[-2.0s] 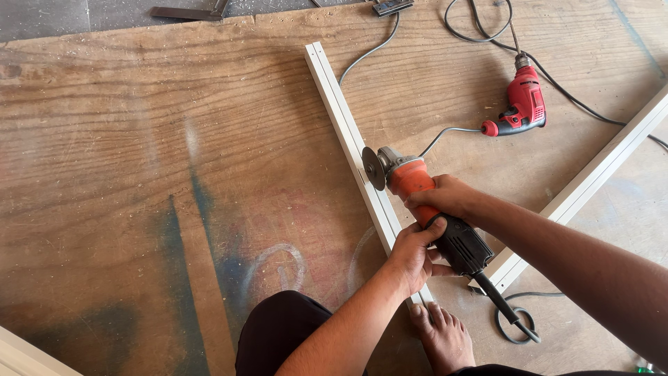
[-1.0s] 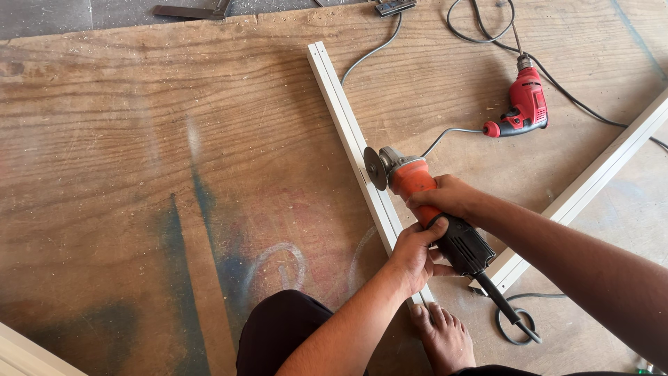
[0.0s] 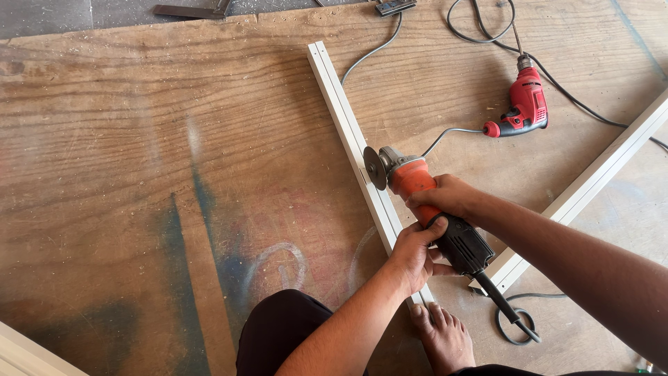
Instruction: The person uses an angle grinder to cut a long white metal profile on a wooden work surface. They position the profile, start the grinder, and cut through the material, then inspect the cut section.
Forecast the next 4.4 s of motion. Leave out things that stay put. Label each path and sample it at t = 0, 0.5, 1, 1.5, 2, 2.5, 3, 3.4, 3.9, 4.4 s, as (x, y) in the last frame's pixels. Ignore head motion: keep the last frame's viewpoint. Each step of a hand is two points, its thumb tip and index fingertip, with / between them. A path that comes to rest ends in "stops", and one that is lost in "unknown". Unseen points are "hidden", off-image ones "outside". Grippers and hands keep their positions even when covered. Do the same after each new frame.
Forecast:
orange and black angle grinder: (428, 206) (427, 206) (428, 205) (427, 205) (445, 200) (493, 206) (574, 221) (615, 233) (552, 230) (561, 240)
long white metal profile: (365, 178) (365, 178) (365, 178) (365, 178) (365, 178) (360, 183) (418, 109) (403, 204) (392, 175) (389, 174)
long white metal profile: (382, 191) (382, 191) (382, 191) (382, 191) (382, 191) (382, 186) (448, 117) (424, 216) (410, 185) (426, 199)
left hand: (442, 218)/(447, 223) (441, 218)/(445, 222) (441, 217)/(446, 222) (440, 218)/(445, 222) (446, 221)/(442, 220) (398, 220)/(356, 212) (376, 198)/(366, 166) (371, 231)/(377, 199) (356, 197)/(354, 176) (371, 214)/(360, 198)

